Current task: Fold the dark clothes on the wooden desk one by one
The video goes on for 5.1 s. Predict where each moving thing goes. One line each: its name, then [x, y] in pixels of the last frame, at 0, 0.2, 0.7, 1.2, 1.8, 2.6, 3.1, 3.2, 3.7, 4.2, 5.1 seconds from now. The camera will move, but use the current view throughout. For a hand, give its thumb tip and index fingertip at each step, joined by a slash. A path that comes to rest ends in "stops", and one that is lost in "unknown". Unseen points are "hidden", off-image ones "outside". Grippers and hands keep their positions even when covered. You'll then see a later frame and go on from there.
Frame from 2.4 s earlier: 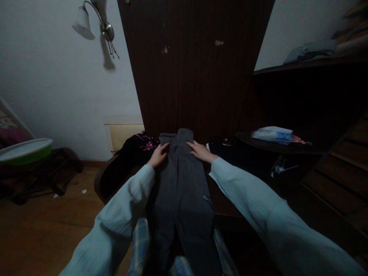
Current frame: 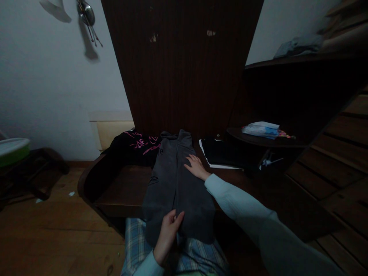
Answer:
left hand: [186, 213]/[186, 219] [185, 211]/[185, 220] [183, 202]/[187, 198] [184, 206]/[177, 195] [184, 205]/[184, 209] [181, 207]/[179, 194] [179, 209]/[178, 198] [174, 207]/[176, 206] [170, 209]/[171, 211] [163, 199]/[162, 202] [148, 204]/[145, 206]
right hand: [186, 165]/[187, 158] [197, 168]/[194, 167] [215, 209]/[211, 211] [220, 207]/[214, 210] [221, 206]/[217, 207] [214, 212]/[211, 210] [212, 208]/[210, 211] [210, 208]/[208, 210] [175, 185]/[178, 189] [169, 189]/[172, 195] [167, 200]/[175, 198]

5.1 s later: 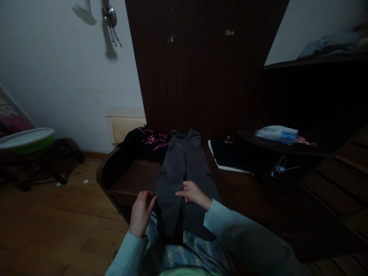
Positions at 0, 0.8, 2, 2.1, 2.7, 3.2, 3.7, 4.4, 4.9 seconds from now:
left hand: [157, 196]/[153, 198] [152, 196]/[155, 198] [156, 198]/[155, 200] [156, 197]/[155, 197] [157, 193]/[154, 190] [155, 194]/[155, 193] [172, 203]/[179, 198] [187, 196]/[187, 199] [191, 193]/[191, 182]
right hand: [174, 195]/[181, 193] [176, 195]/[184, 194] [179, 194]/[181, 193] [178, 198]/[180, 195] [179, 199]/[182, 196] [178, 200]/[181, 198] [183, 196]/[179, 190] [186, 168]/[183, 166] [186, 169]/[183, 161]

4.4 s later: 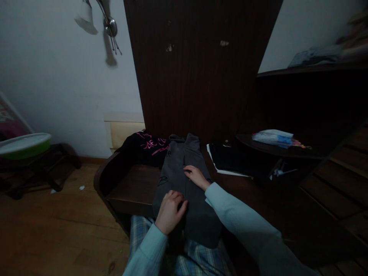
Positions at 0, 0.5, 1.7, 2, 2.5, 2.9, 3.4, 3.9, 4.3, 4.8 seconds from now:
left hand: [186, 202]/[186, 204] [191, 198]/[190, 187] [191, 199]/[190, 187] unknown
right hand: [185, 173]/[182, 171] [185, 173]/[182, 165] [182, 166]/[180, 160] [182, 166]/[182, 161] [181, 167]/[180, 156] [183, 159]/[181, 154] [183, 160]/[182, 156] [177, 162]/[180, 156] [183, 160]/[181, 155] [189, 190]/[190, 178]

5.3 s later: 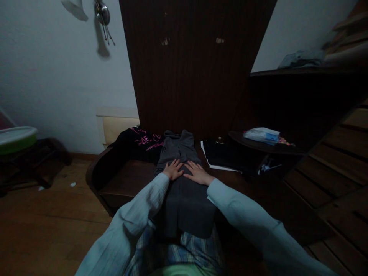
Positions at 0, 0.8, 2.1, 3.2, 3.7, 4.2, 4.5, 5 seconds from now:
left hand: [184, 172]/[183, 165] [185, 161]/[184, 156] stops
right hand: [183, 175]/[185, 165] [184, 184]/[181, 174] [194, 229]/[185, 223] [182, 220]/[181, 217] [181, 218]/[177, 209] [181, 190]/[179, 186] [180, 181]/[181, 178] [179, 182]/[184, 181]

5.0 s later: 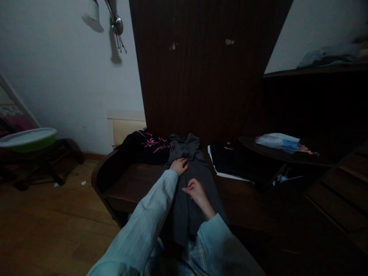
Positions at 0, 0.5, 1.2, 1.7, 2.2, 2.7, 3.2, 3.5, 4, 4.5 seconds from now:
right hand: [183, 189]/[189, 188] [182, 188]/[189, 188] [183, 188]/[188, 188] [183, 178]/[187, 176] [185, 180]/[188, 177] [184, 178]/[189, 177] [184, 219]/[188, 221] [187, 227]/[191, 226] [185, 243]/[185, 241] [191, 244]/[190, 249]

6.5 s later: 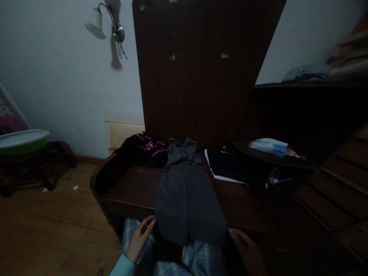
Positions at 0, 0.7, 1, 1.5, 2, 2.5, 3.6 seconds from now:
dark gray sweatpants: [187, 190] [187, 191] [185, 199] [184, 211] [183, 218] [186, 176] [184, 178]
left hand: [156, 221]/[157, 218] [162, 229]/[165, 227] [156, 244]/[158, 244] unknown
right hand: [229, 230]/[226, 231] [217, 234]/[211, 230] [216, 259]/[209, 244] outside/[209, 267] outside [206, 168]/[200, 172] [213, 200]/[216, 207]

